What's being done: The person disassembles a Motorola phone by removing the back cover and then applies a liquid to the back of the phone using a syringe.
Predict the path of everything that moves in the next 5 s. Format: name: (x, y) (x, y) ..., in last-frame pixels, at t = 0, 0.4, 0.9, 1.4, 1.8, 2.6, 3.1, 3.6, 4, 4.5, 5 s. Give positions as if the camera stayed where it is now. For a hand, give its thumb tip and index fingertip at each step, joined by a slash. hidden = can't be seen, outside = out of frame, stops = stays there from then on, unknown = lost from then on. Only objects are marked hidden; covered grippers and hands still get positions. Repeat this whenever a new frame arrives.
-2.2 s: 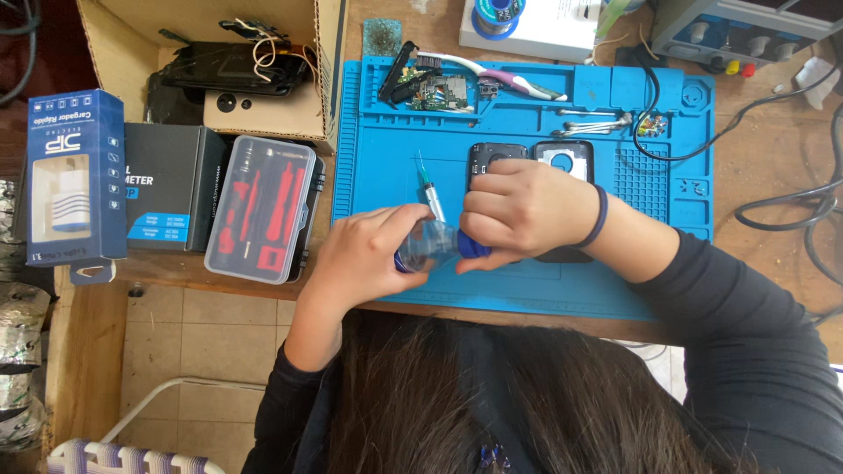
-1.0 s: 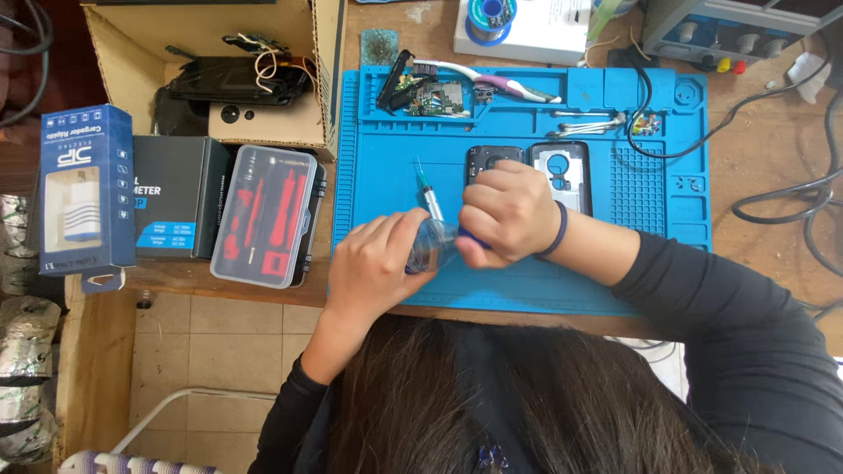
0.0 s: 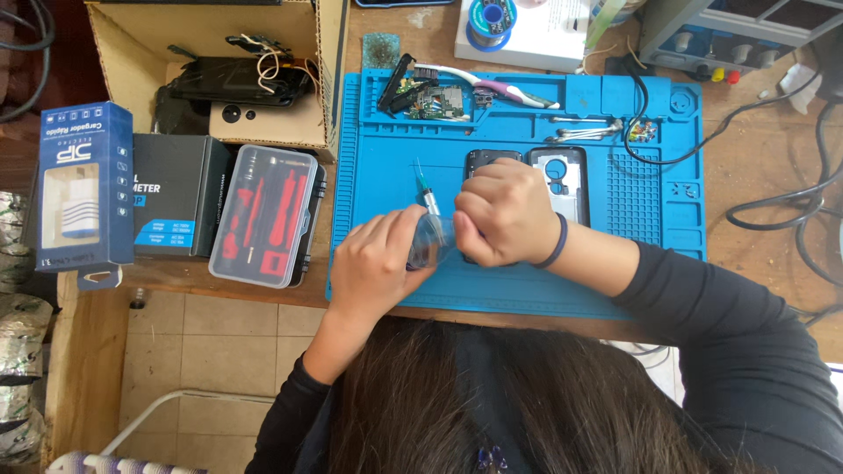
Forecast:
clear plastic bottle with blue flip cap: (425, 241) (428, 240) (430, 230) (429, 232) (430, 229) (375, 210) (350, 203) (400, 187) (374, 176) stops
syringe with green needle hub: (431, 203) (431, 203) (431, 203) (431, 203) (431, 203) (438, 218) (442, 202) (570, 89) (539, 116) (524, 116) (499, 134)
left hand: (433, 245)/(421, 209) (436, 248)/(425, 209) (432, 237)/(418, 201) (434, 245)/(424, 204) (432, 241)/(419, 199) (420, 227)/(360, 183) (392, 213)/(328, 165) (398, 183)/(402, 156) (360, 173)/(378, 143) (366, 180)/(375, 142) (353, 177)/(379, 136)
right hand: (454, 218)/(473, 219) (466, 242)/(469, 219) (456, 179)/(491, 210) (465, 209)/(480, 211) (457, 174)/(489, 213) (433, 196)/(439, 201) (453, 226)/(442, 213) (611, 69)/(595, 54) (585, 83)/(568, 74) (569, 85)/(551, 78) (534, 117)/(521, 107)

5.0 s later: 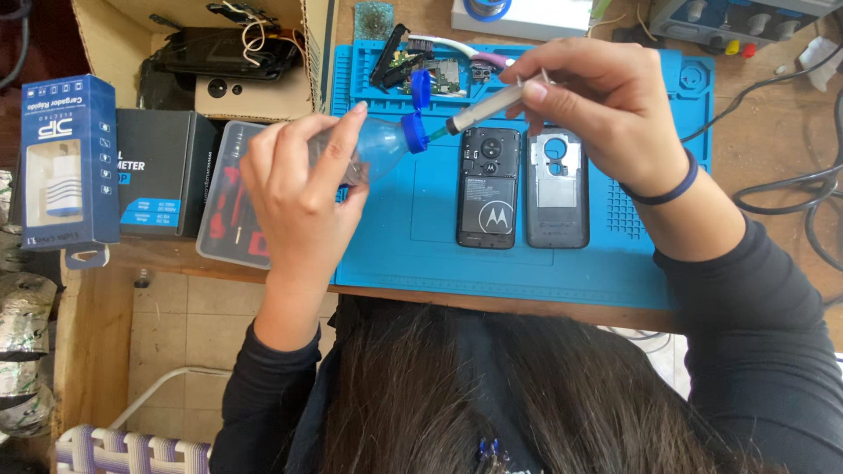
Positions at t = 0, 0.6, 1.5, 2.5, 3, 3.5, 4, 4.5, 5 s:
clear plastic bottle with blue flip cap: (356, 151) (336, 142) (306, 134) (300, 143) (305, 145) (303, 141) (300, 141) stops
left hand: (337, 155)/(360, 109) (311, 144)/(354, 95) (304, 104)/(345, 80) (297, 118)/(341, 90) (294, 131)/(345, 97) (305, 122)/(340, 90) (302, 121)/(339, 91) (298, 130)/(330, 86) (294, 110)/(334, 85)
right hand: (525, 89)/(511, 78) (523, 73)/(504, 71) (519, 99)/(536, 89) (513, 110)/(520, 109) (518, 103)/(518, 106) (520, 100)/(525, 82) (511, 109)/(522, 107) (515, 107)/(488, 97) (520, 91)/(523, 94)

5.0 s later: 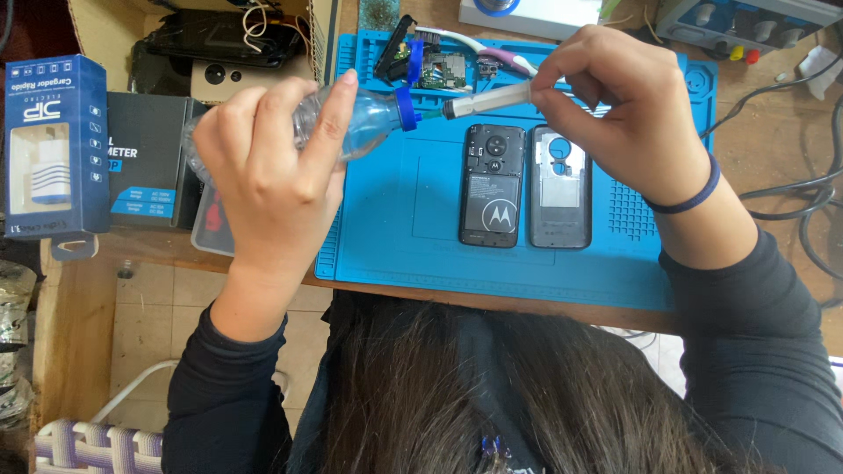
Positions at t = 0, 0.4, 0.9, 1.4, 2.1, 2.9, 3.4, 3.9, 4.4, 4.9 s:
clear plastic bottle with blue flip cap: (306, 130) (298, 130) (305, 136) (305, 136) (310, 135) (300, 134) (302, 136) (311, 139) (320, 140) (327, 142)
syringe with green needle hub: (489, 100) (483, 106) (491, 107) (489, 108) (499, 100) (488, 110) (489, 112) (495, 112) (504, 108) (503, 107)
left hand: (304, 99)/(348, 74) (289, 103)/(342, 75) (305, 109)/(353, 83) (309, 108)/(353, 85) (315, 105)/(353, 83) (291, 105)/(350, 81) (301, 106)/(354, 83) (305, 119)/(354, 88) (310, 131)/(354, 90) (328, 142)/(355, 92)
right hand: (536, 88)/(540, 91) (523, 98)/(530, 102) (541, 104)/(533, 94) (546, 99)/(531, 94) (552, 84)/(558, 70) (533, 100)/(541, 102) (531, 105)/(539, 105) (543, 105)/(549, 102) (552, 97)/(560, 92) (554, 94)/(562, 89)

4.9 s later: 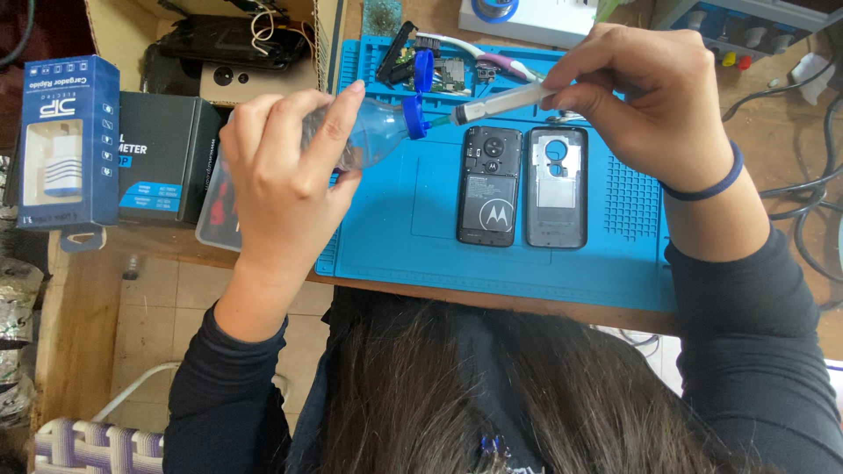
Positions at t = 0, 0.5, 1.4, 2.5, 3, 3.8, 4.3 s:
clear plastic bottle with blue flip cap: (329, 137) (316, 137) (298, 123) (299, 126) (304, 128) (298, 127) (296, 125)
left hand: (330, 138)/(357, 88) (299, 132)/(355, 88) (291, 94)/(351, 72) (303, 95)/(349, 76) (310, 96)/(355, 79) (303, 92)/(354, 76) (301, 94)/(353, 75)
right hand: (547, 91)/(554, 87) (539, 97)/(542, 101) (537, 95)/(537, 94) (553, 94)/(536, 89) (564, 97)/(539, 89) (571, 88)/(536, 84) (576, 84)/(533, 83)

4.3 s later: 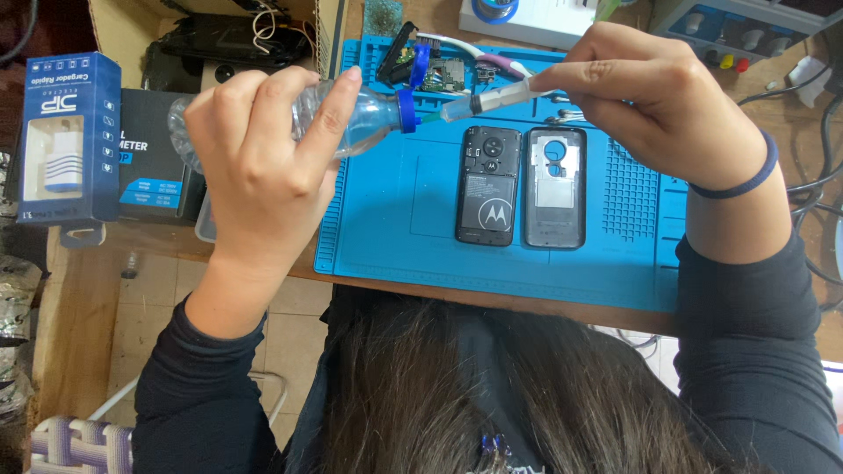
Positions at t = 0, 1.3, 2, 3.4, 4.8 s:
clear plastic bottle with blue flip cap: (298, 124) (305, 128) (359, 130) (363, 156) (358, 152)
syringe with green needle hub: (491, 100) (493, 107) (526, 72) outside outside
left hand: (302, 93)/(354, 74) (303, 98)/(355, 81) (389, 145)/(345, 77) (413, 173)/(348, 105) (373, 139)/(330, 58)
right hand: (574, 86)/(532, 84) (581, 97)/(534, 93) (628, 52)/(597, 20) (586, 34)/outside (614, 42)/(612, 27)

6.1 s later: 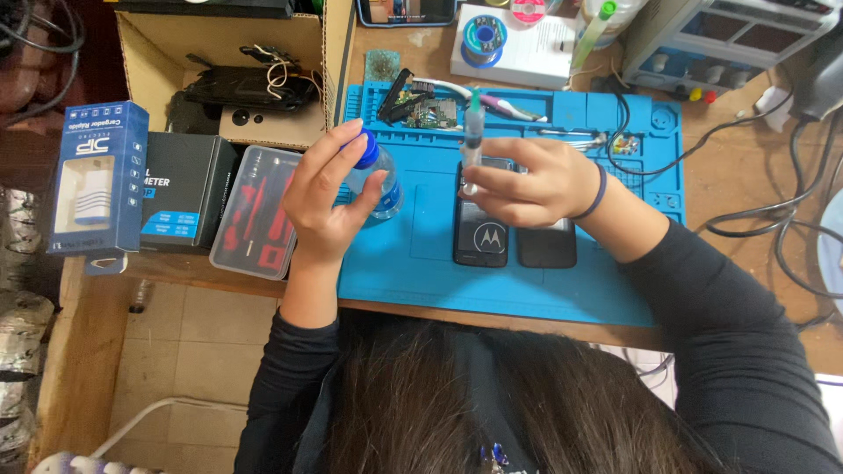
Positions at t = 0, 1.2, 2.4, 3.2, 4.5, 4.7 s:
clear plastic bottle with blue flip cap: (374, 180) (388, 168) (389, 168) (388, 167) (380, 166) (379, 165)
syringe with green needle hub: (473, 140) (493, 210) (495, 211) (499, 214) (474, 224) (489, 191)
right hand: (477, 187)/(476, 200) (491, 244)/(491, 250) (491, 247)/(491, 251) (489, 249)/(495, 254) (484, 280)/(474, 266) (494, 243)/(485, 231)

